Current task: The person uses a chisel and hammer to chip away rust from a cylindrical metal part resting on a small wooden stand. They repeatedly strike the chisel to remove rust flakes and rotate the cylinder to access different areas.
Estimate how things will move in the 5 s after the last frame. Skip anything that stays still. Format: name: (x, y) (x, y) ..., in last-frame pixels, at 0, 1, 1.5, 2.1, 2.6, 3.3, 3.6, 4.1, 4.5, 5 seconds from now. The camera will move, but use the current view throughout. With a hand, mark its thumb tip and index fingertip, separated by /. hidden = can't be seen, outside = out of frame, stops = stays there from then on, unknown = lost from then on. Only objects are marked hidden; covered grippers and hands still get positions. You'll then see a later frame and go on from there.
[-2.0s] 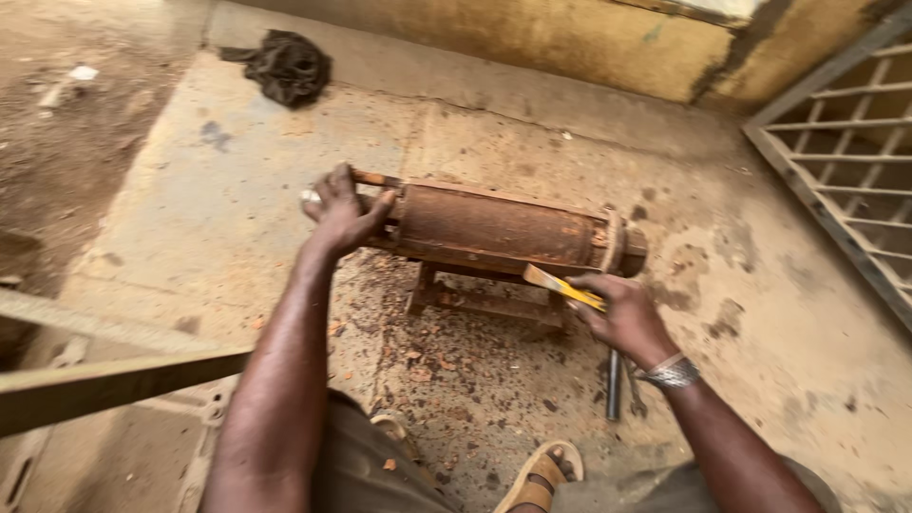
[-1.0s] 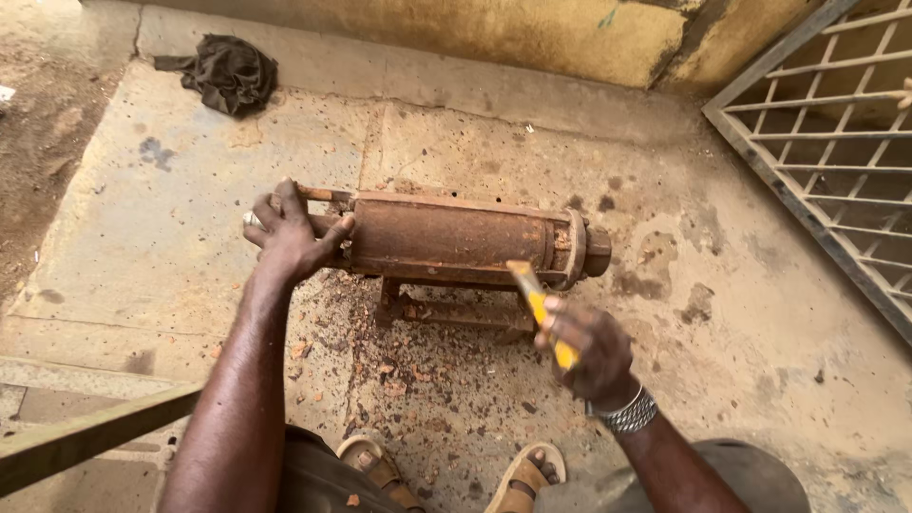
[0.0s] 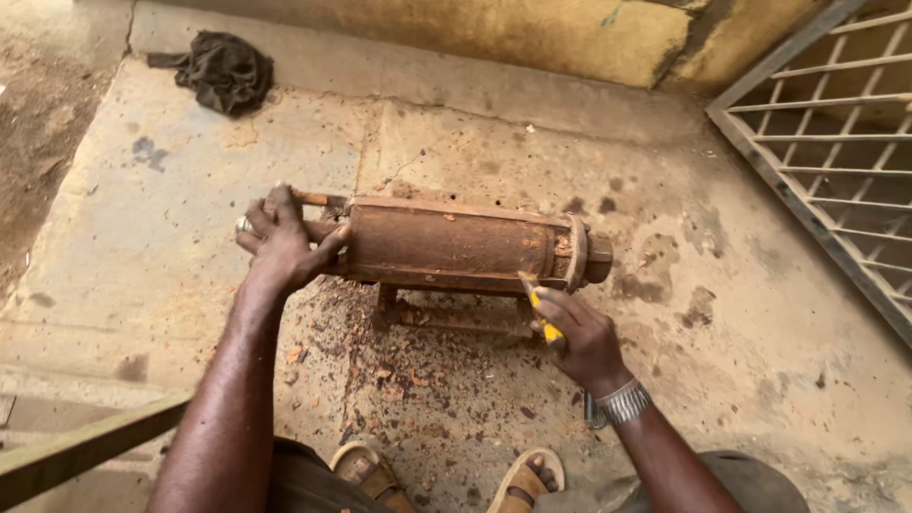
yellow-handled chisel: (540, 308) (573, 281) (558, 235) (599, 213) (578, 209) (571, 196) (585, 180) (564, 194) (606, 181) (568, 188)
left hand: (346, 240)/(278, 190) (350, 237)/(276, 186) (359, 228)/(283, 177) (362, 229)/(291, 181) (366, 227)/(293, 181) stops
right hand: (539, 330)/(540, 313) (562, 281)/(572, 265) (566, 235)/(565, 222) (596, 208)/(601, 200) (585, 204)/(600, 187) (560, 187)/(583, 184) (579, 177)/(585, 172) (574, 181)/(579, 185) (597, 178)/(596, 181) (562, 187)/(565, 181)

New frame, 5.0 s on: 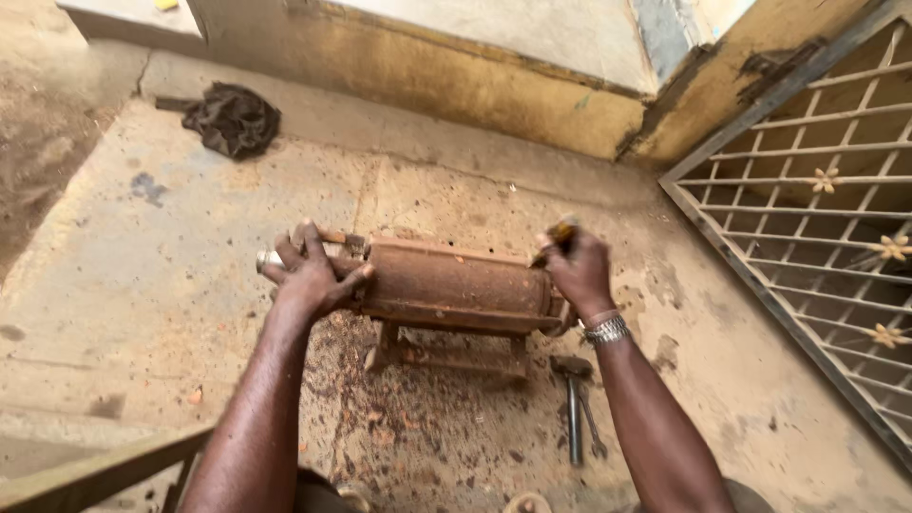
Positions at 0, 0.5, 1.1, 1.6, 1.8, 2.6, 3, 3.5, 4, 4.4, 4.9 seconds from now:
yellow-handled chisel: (554, 239) (552, 251) (559, 257) (555, 269) (591, 285) (566, 277) (495, 303) (483, 292) (451, 268) (445, 275) (447, 274)
left hand: (369, 272)/(300, 226) (364, 275)/(298, 229) (364, 274)/(298, 227) (368, 273)/(302, 227) (368, 274)/(304, 226) (374, 273)/(304, 224) (382, 268)/(312, 221) (387, 269)/(317, 220) stops
right hand: (550, 238)/(552, 233) (554, 242)/(555, 240) (554, 252)/(557, 250) (549, 261)/(550, 254) (555, 268)/(547, 267) (544, 272)/(542, 278) (483, 295)/(490, 291) (474, 289)/(476, 280) (436, 265)/(436, 263) (433, 262)/(438, 257) (428, 272)/(431, 265)

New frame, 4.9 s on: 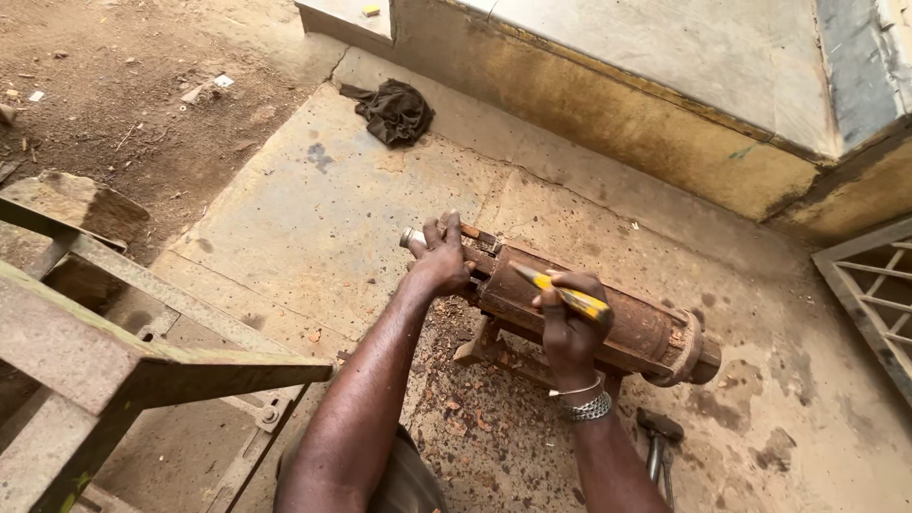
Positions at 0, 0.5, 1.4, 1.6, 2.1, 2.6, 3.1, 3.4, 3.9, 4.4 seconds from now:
yellow-handled chisel: (560, 291) (532, 279) (658, 335) (815, 373) (693, 331) (702, 345) (742, 353) (734, 364) (633, 361) (643, 355)
left hand: (468, 265)/(448, 214) (456, 272)/(445, 214) (430, 227)/(420, 225) (441, 255)/(417, 219) (441, 278)/(410, 219) (446, 285)/(423, 224) (441, 280)/(423, 220) (436, 283)/(424, 223) (441, 277)/(423, 221) (440, 285)/(421, 230)
right hand: (543, 283)/(546, 277) (520, 274)/(525, 272) (662, 329)/(667, 318) (827, 373)/(820, 364) (689, 324)/(695, 320) (703, 330)/(707, 332) (739, 336)/(736, 332) (725, 340)/(726, 336) (625, 350)/(630, 343) (632, 357)/(637, 344)

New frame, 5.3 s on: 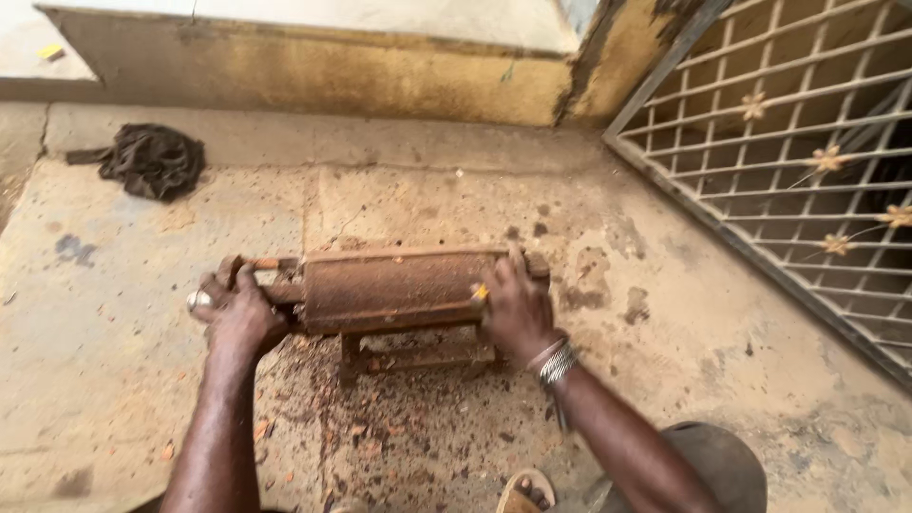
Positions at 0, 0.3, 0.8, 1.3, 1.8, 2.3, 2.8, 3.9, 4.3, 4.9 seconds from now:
yellow-handled chisel: (483, 292) (490, 294) (504, 287) (533, 224) (544, 246) (539, 302) (530, 351) (548, 341) (560, 325) (520, 321)
left hand: (304, 324)/(248, 271) (297, 323)/(250, 269) (290, 324)/(260, 275) (310, 321)/(259, 266) (316, 321)/(264, 268) (313, 312)/(265, 264) (307, 315)/(256, 271) (298, 324)/(246, 277) (276, 327)/(240, 278) (273, 333)/(236, 279)
right hand: (480, 294)/(483, 282) (481, 298)/(489, 287) (504, 295)/(499, 279) (511, 229)/(510, 232) (525, 252)/(529, 249) (526, 301)/(532, 292) (511, 336)/(527, 337) (531, 326)/(545, 318) (577, 328)/(554, 316) (504, 339)/(507, 329)

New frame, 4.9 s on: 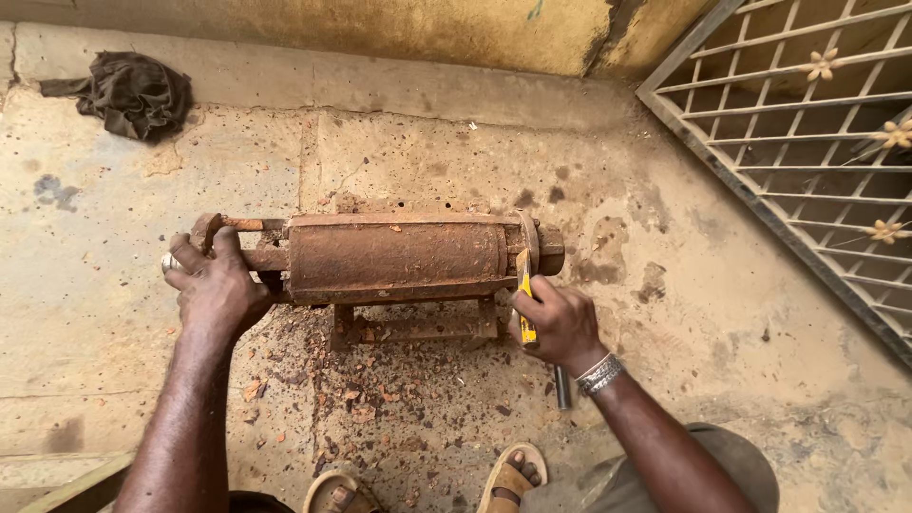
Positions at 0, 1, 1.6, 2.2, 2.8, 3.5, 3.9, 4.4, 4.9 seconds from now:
yellow-handled chisel: (526, 296) (531, 297) (534, 317) (527, 353) (512, 350) (528, 297) (512, 317) (548, 295) (562, 281)
left hand: (267, 291)/(227, 233) (273, 284)/(231, 228) (271, 290)/(234, 236) (280, 289)/(230, 235) (285, 284)/(236, 230) (283, 283)/(234, 232) (283, 284)/(228, 228) (278, 280)/(233, 232) (265, 286)/(226, 224)
right hand: (507, 315)/(512, 304) (515, 308)/(524, 305) (516, 320)/(532, 320) (508, 336)/(526, 338) (502, 340)/(523, 343) (506, 325)/(523, 327) (496, 316)/(513, 323) (552, 279)/(552, 283) (531, 279)/(533, 282)

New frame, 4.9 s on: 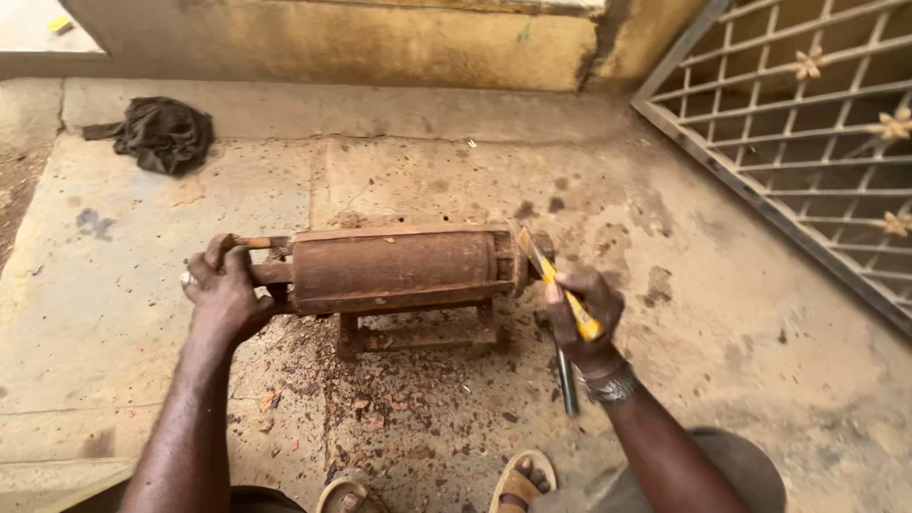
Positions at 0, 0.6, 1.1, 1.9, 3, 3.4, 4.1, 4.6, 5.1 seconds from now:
yellow-handled chisel: (559, 285) (561, 284) (536, 266) (524, 252) (579, 280) (574, 279) (526, 300) (362, 329) (349, 385)
left hand: (279, 302)/(243, 246) (295, 301)/(246, 241) (318, 284)/(259, 231) (280, 303)/(238, 253) (277, 303)/(244, 247) (282, 305)/(238, 250) (317, 282)/(267, 244) (320, 289)/(286, 235) (298, 293)/(294, 245)
right hand: (528, 284)/(531, 287) (555, 278)/(554, 277) (526, 220)/(519, 220) (529, 244)/(533, 256) (559, 282)/(566, 276) (583, 279)/(587, 266) (522, 297)/(524, 295) (358, 360)/(381, 352) (364, 381)/(386, 369)

